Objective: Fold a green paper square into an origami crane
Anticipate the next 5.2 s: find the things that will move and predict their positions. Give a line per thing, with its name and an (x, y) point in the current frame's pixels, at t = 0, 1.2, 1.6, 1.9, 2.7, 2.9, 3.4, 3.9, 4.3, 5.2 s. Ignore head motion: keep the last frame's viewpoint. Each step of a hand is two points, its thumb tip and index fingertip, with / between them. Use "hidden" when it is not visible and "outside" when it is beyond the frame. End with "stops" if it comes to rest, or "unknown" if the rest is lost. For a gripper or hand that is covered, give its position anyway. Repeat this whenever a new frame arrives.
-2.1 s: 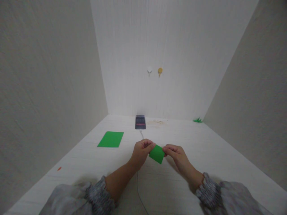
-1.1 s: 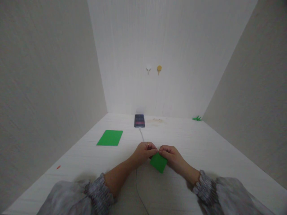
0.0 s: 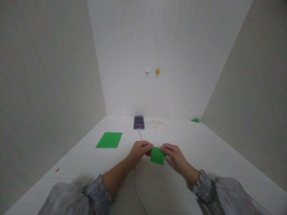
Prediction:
folded green origami paper: (157, 156) (160, 157) (151, 156) (150, 159) (155, 159) stops
left hand: (153, 145)/(154, 149) (156, 150)/(160, 146) (151, 145)/(154, 148) (151, 148)/(153, 151) (155, 149)/(154, 155) (154, 150)/(154, 154) (155, 150)/(155, 155) (156, 150)/(156, 152) stops
right hand: (161, 149)/(162, 154) (162, 149)/(163, 155) (160, 148)/(158, 145) (156, 157)/(155, 146) (160, 154)/(155, 151) (161, 155)/(156, 154) (161, 155)/(156, 155) (159, 152)/(156, 148) (158, 151)/(158, 154) (158, 152)/(160, 155)

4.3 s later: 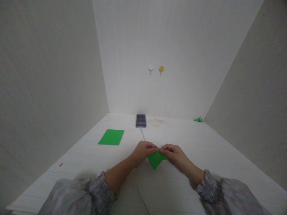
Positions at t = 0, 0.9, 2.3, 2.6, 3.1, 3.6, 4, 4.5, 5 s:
folded green origami paper: (156, 159) (156, 159) (157, 157) (157, 156) (159, 158) (158, 159) (152, 155) (158, 162) (163, 161)
left hand: (158, 150)/(159, 151) (159, 150)/(158, 151) (159, 149)/(158, 150) (159, 149)/(158, 150) (162, 150)/(160, 151) (161, 150)/(160, 151) (154, 148)/(153, 149) (161, 152)/(160, 153) (157, 150)/(157, 152)
right hand: (161, 150)/(161, 153) (161, 151)/(163, 154) (166, 144)/(163, 149) (167, 143)/(167, 152) (163, 148)/(162, 149) (163, 148)/(164, 151) (169, 142)/(168, 146) (163, 151)/(163, 152) (167, 150)/(170, 152)

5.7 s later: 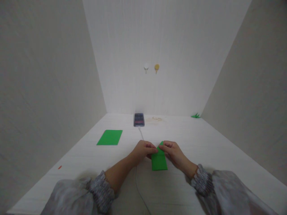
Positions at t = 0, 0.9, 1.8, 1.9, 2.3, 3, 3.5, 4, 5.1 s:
folded green origami paper: (159, 160) (154, 168) (160, 154) (160, 153) (159, 156) (155, 144) (157, 143) (155, 145) (155, 152)
left hand: (159, 151)/(157, 152) (156, 159)/(154, 159) (157, 149)/(155, 153) (156, 148)/(154, 153) (156, 147)/(155, 151) (152, 140)/(151, 141) (153, 141)/(152, 141) (153, 142)/(153, 139) (153, 144)/(150, 137)
right hand: (159, 147)/(161, 151) (165, 150)/(165, 152) (160, 146)/(161, 153) (160, 146)/(160, 152) (159, 147)/(160, 153) (160, 151)/(154, 144) (158, 149)/(158, 137) (164, 145)/(157, 144) (159, 149)/(154, 146)

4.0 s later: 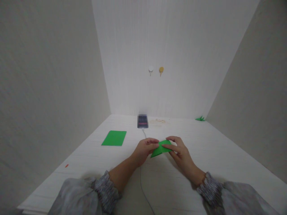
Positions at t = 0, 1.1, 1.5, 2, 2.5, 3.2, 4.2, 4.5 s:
folded green origami paper: (161, 148) (160, 156) (160, 155) (160, 154) (160, 155) stops
left hand: (159, 145)/(159, 142) (158, 148)/(156, 140) (158, 146)/(155, 139) (158, 146)/(154, 140) (159, 145)/(155, 142) (160, 149)/(155, 143) (161, 152)/(157, 145) (161, 150)/(159, 151)
right hand: (170, 149)/(163, 148) (165, 153)/(159, 149) (166, 153)/(161, 151) (164, 153)/(161, 153) (164, 153)/(161, 154) (164, 153)/(160, 154) (162, 151)/(161, 155) (162, 151)/(161, 154)

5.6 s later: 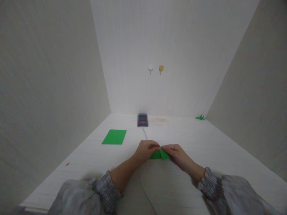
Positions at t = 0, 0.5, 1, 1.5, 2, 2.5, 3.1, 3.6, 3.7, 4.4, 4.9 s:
folded green origami paper: (160, 155) (159, 154) (160, 156) (160, 155) (158, 153) (158, 155) (156, 152) (157, 152) (156, 151) (156, 151) (154, 150)
left hand: (161, 148)/(160, 148) (159, 147)/(162, 148) (161, 149)/(162, 149) (161, 146)/(160, 149) (158, 144)/(158, 147) (161, 149)/(159, 149) (159, 146)/(158, 148) (159, 146)/(157, 148) (158, 145)/(156, 147) (157, 145)/(156, 147) (155, 144)/(154, 146)
right hand: (163, 147)/(160, 154) (162, 149)/(157, 151) (162, 151)/(158, 152) (162, 150)/(159, 154) (161, 148)/(160, 154) (161, 149)/(159, 154) (162, 149)/(162, 155) (163, 148)/(163, 156) (164, 145)/(165, 155) (164, 147)/(165, 154) (166, 145)/(167, 150)

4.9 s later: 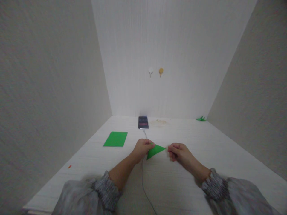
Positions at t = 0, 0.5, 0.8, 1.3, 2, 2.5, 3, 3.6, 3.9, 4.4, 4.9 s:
folded green origami paper: (155, 151) (161, 158) (158, 153) (158, 152) (161, 156) (161, 154) (165, 157) (166, 157) (166, 156) (161, 152) (159, 149)
left hand: (156, 145)/(155, 147) (164, 151)/(162, 154) (160, 147)/(159, 149) (158, 145)/(156, 148) (164, 152)/(161, 151) (165, 156)/(160, 146) (167, 163)/(162, 148) (167, 165)/(162, 149) (168, 164)/(163, 149) (164, 147)/(161, 148) (159, 141)/(157, 146)
right hand: (167, 146)/(169, 152) (163, 152)/(165, 157) (165, 151)/(167, 156) (167, 146)/(166, 151) (164, 150)/(166, 156) (164, 149)/(165, 154) (163, 149)/(165, 155) (163, 147)/(166, 154) (163, 146)/(165, 154) (164, 148)/(166, 154) (167, 145)/(169, 154)

